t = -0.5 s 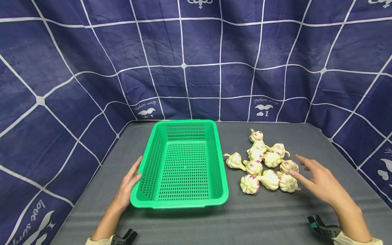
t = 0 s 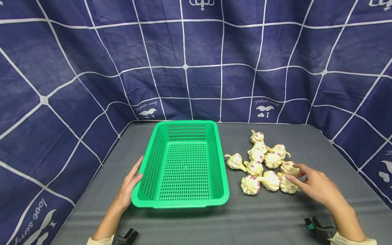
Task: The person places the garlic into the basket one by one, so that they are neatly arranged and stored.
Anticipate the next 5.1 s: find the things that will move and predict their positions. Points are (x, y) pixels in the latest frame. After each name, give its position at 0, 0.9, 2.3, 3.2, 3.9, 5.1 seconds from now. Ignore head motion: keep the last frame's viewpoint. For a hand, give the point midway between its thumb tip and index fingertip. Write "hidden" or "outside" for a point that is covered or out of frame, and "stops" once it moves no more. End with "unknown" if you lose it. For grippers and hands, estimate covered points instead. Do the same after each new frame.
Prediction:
white garlic bulb: (288, 184) (288, 183) (295, 181) (291, 167) (282, 160) (263, 152)
right hand: (291, 173) (285, 180) (292, 178) (292, 165) (282, 162) (263, 154)

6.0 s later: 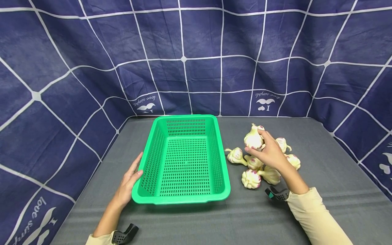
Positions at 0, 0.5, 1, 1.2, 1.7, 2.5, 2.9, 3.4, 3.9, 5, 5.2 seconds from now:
white garlic bulb: (254, 140) (244, 135) (240, 131) (236, 130) (223, 127) (206, 121) (199, 120) (188, 120) (180, 121) (176, 131) (177, 132)
right hand: (251, 140) (240, 136) (237, 131) (235, 131) (221, 128) (203, 121) (196, 119) (185, 120) (177, 122) (174, 131) (174, 131)

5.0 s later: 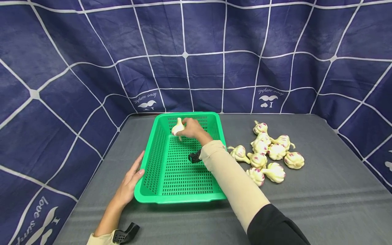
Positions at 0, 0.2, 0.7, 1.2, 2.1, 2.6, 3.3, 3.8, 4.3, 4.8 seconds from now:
white garlic bulb: (178, 129) (179, 130) (177, 130) (174, 133) stops
right hand: (176, 129) (176, 129) (175, 130) (172, 133) (171, 135) (176, 129) (181, 126) (194, 120) (214, 127) (230, 137)

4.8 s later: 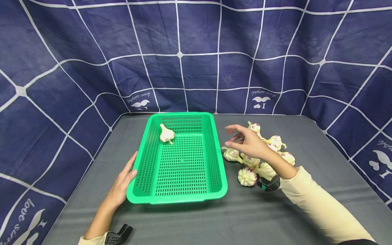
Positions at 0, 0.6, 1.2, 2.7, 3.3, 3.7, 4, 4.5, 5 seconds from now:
white garlic bulb: (267, 172) (267, 172) (267, 172) (269, 172) (267, 168) (260, 162) (250, 155) (242, 148) (239, 143)
right hand: (224, 137) (240, 158) (257, 162) (264, 174) (263, 169) (257, 162) (247, 156) (240, 149) (238, 144)

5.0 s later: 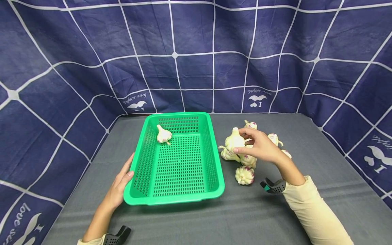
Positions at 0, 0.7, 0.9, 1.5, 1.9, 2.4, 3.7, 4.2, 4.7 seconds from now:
white garlic bulb: (235, 142) (224, 139) (221, 139) (213, 136) (208, 135) (201, 133) (181, 125) (178, 123) (177, 128)
right hand: (234, 143) (222, 140) (219, 139) (211, 136) (207, 134) (200, 132) (179, 124) (176, 122) (174, 127)

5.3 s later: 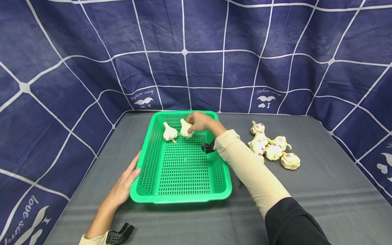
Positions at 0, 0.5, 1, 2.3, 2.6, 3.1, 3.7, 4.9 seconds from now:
right hand: (185, 129) (184, 131) (183, 129) (190, 124) (198, 127) (211, 136) (234, 152) (252, 178)

